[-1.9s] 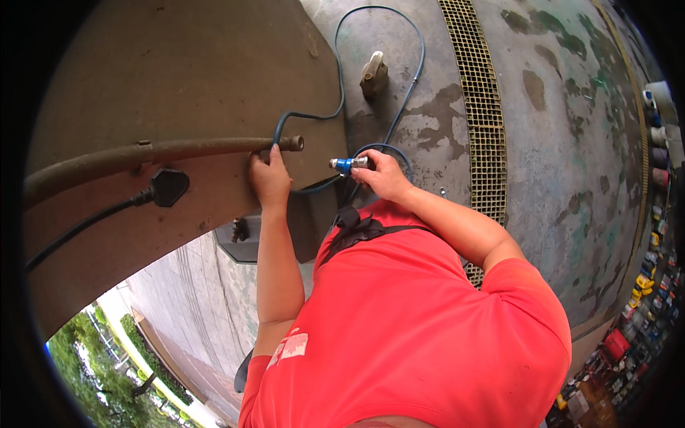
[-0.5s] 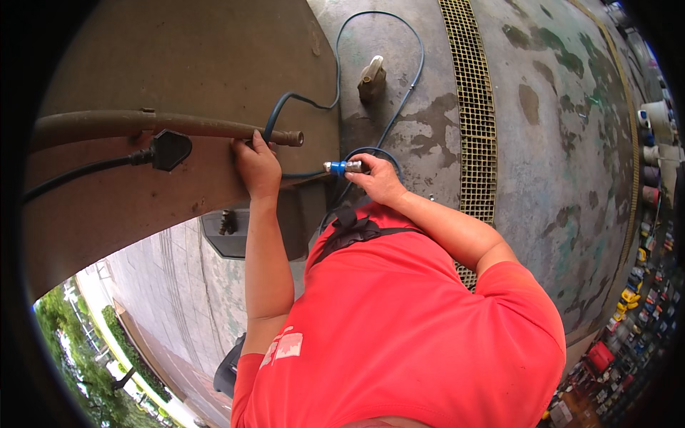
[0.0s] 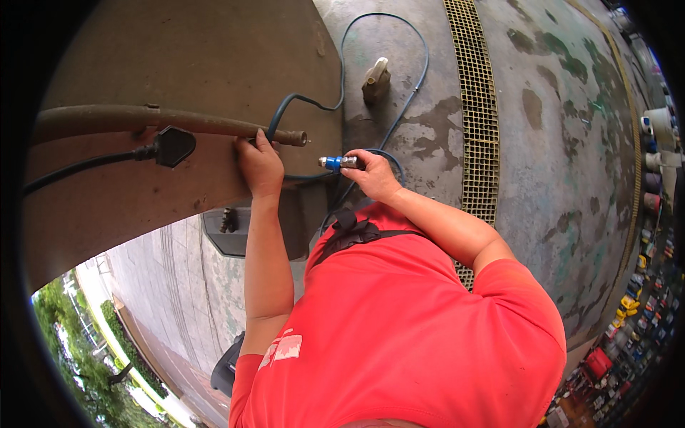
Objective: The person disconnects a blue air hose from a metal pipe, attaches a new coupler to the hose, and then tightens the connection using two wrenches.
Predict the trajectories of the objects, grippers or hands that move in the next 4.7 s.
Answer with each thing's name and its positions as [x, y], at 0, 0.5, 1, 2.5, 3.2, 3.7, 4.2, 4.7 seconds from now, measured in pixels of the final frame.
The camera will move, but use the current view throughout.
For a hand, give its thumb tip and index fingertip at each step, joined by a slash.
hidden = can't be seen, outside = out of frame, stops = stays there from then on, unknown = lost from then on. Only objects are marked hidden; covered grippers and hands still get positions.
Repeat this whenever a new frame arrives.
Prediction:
blue and silver Y-shaped air coupler: [339, 163] [339, 162] [339, 163] [336, 168] [327, 149] [328, 149] [327, 203] [329, 198]
right hand: [345, 171]/[347, 159] [344, 171]/[348, 159] [344, 171]/[347, 159] [343, 175]/[345, 163] [335, 154]/[336, 143] [337, 155]/[338, 143] [337, 206]/[331, 196] [337, 200]/[334, 191]

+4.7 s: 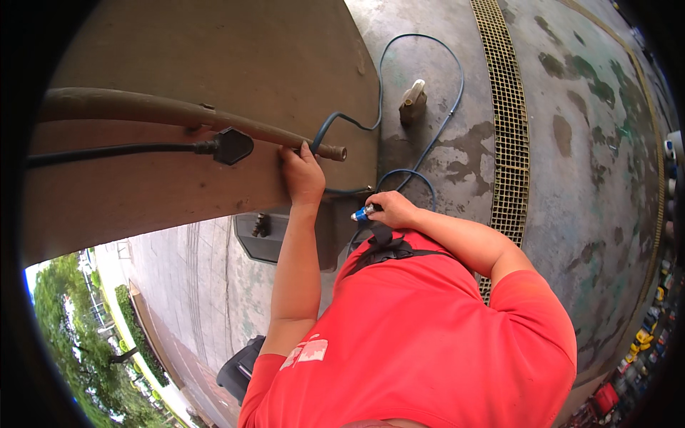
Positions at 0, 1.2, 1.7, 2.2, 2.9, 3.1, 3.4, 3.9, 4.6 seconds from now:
blue and silver Y-shaped air coupler: [364, 213] [370, 173] [367, 176] [369, 172] [366, 160] [365, 159] [362, 157] stops
right hand: [371, 216]/[369, 207] [376, 181]/[377, 169] [374, 182]/[375, 172] [375, 179]/[376, 171] [373, 166]/[373, 156] [372, 166]/[372, 155] [368, 165]/[369, 153] stops

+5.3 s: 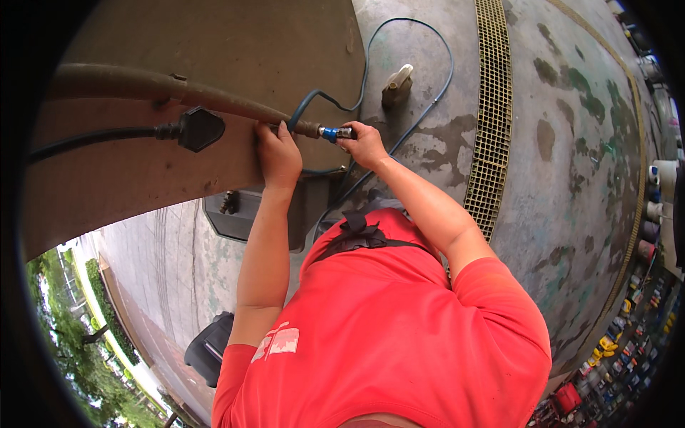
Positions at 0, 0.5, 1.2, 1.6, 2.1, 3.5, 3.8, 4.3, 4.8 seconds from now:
blue air hose: [314, 93] [325, 99] [313, 108] [313, 108] [315, 109] [322, 105] stops
left hand: [283, 125]/[273, 120] [307, 152]/[277, 134] [325, 136]/[329, 142] [327, 131]/[329, 138] [322, 134]/[324, 145] [317, 127]/[320, 138] stops
right hand: [339, 141]/[342, 131] [339, 139]/[342, 128] [341, 128]/[340, 141] [341, 127]/[345, 128] [339, 134]/[336, 143] [336, 149]/[344, 118] [334, 149]/[340, 124] [336, 147]/[344, 126] [338, 133]/[344, 132]

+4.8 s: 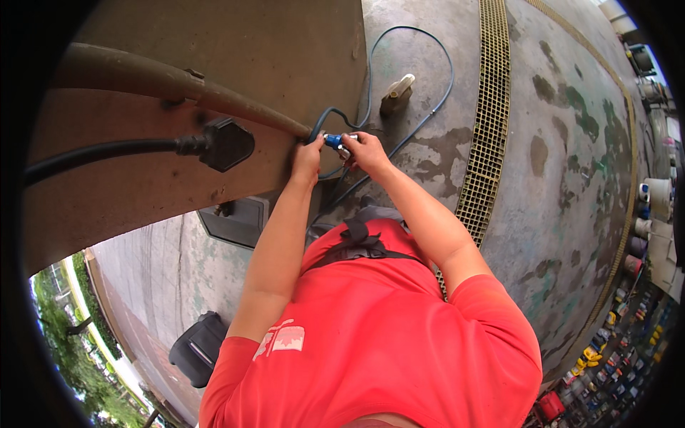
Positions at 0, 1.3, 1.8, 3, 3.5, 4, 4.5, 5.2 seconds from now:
blue and silver Y-shaped air coupler: [337, 142] [333, 144] [335, 140] [337, 138] [331, 135] [332, 136] [322, 153] [326, 154]
blue air hose: [327, 110] [324, 111] [326, 109] [327, 102] [336, 100] [334, 103] [318, 124] [318, 124]
left hand: [320, 134]/[322, 145] [318, 136]/[320, 145] [319, 134]/[320, 145] [322, 130]/[322, 139] [328, 125]/[328, 133] [324, 130]/[324, 137] [326, 160]/[334, 158] [334, 153]/[326, 152]
right hand: [341, 142]/[346, 141] [341, 134]/[339, 147] [336, 146]/[343, 144] [407, 213]/[420, 203] [344, 143]/[347, 133] [343, 151]/[345, 137] [330, 170]/[337, 162] [328, 171]/[328, 173]

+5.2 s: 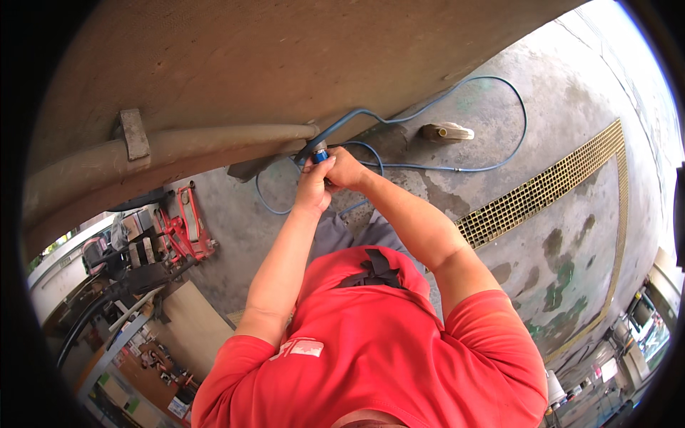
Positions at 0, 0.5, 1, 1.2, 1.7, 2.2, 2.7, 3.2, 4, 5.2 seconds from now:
large adjustable wrench: hidden hidden hidden hidden [357, 243] [357, 243] [357, 243] [358, 246] [342, 269] [378, 138]
left hand: [329, 159]/[327, 148] [328, 158]/[326, 152] [291, 154]/[330, 146] [296, 174]/[322, 167] [344, 239]/[339, 236] [363, 306]/[362, 306] [370, 287]/[356, 288] [366, 294]/[359, 295] [358, 279]/[352, 274] [337, 158]/[336, 154]
right hand: [309, 169]/[310, 168] [309, 166]/[310, 165] [341, 143]/[335, 153] [370, 153]/[367, 164] [443, 238]/[451, 239] [394, 236]/[402, 233] [363, 239]/[364, 236] [363, 244]/[360, 240] [330, 266]/[339, 265] [350, 149]/[361, 137]

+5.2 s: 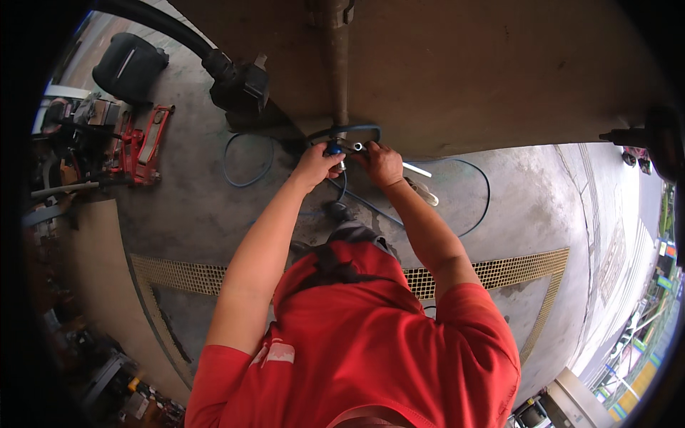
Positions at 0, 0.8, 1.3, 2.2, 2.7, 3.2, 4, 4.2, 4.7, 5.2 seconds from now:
large adjustable wrench: [383, 159] [375, 160] [360, 155] [324, 156] [365, 152] [434, 149] [326, 93] [327, 90] [353, 99] [387, 121]
left hand: [343, 155]/[342, 152] [343, 162]/[342, 152] [338, 162]/[332, 154] [329, 163]/[311, 147] [342, 160]/[338, 156] [321, 139]/[354, 148] [328, 135]/[357, 140] [328, 135]/[359, 139] [332, 134]/[359, 141] [332, 127]/[353, 142]
right hand: [356, 155]/[369, 151] [344, 159]/[358, 153] [337, 158]/[343, 147] [315, 165]/[315, 159] [354, 162]/[360, 156] [389, 154]/[394, 150] [342, 134]/[344, 126] [347, 132]/[347, 123] [353, 138]/[353, 129] [353, 139]/[359, 135]

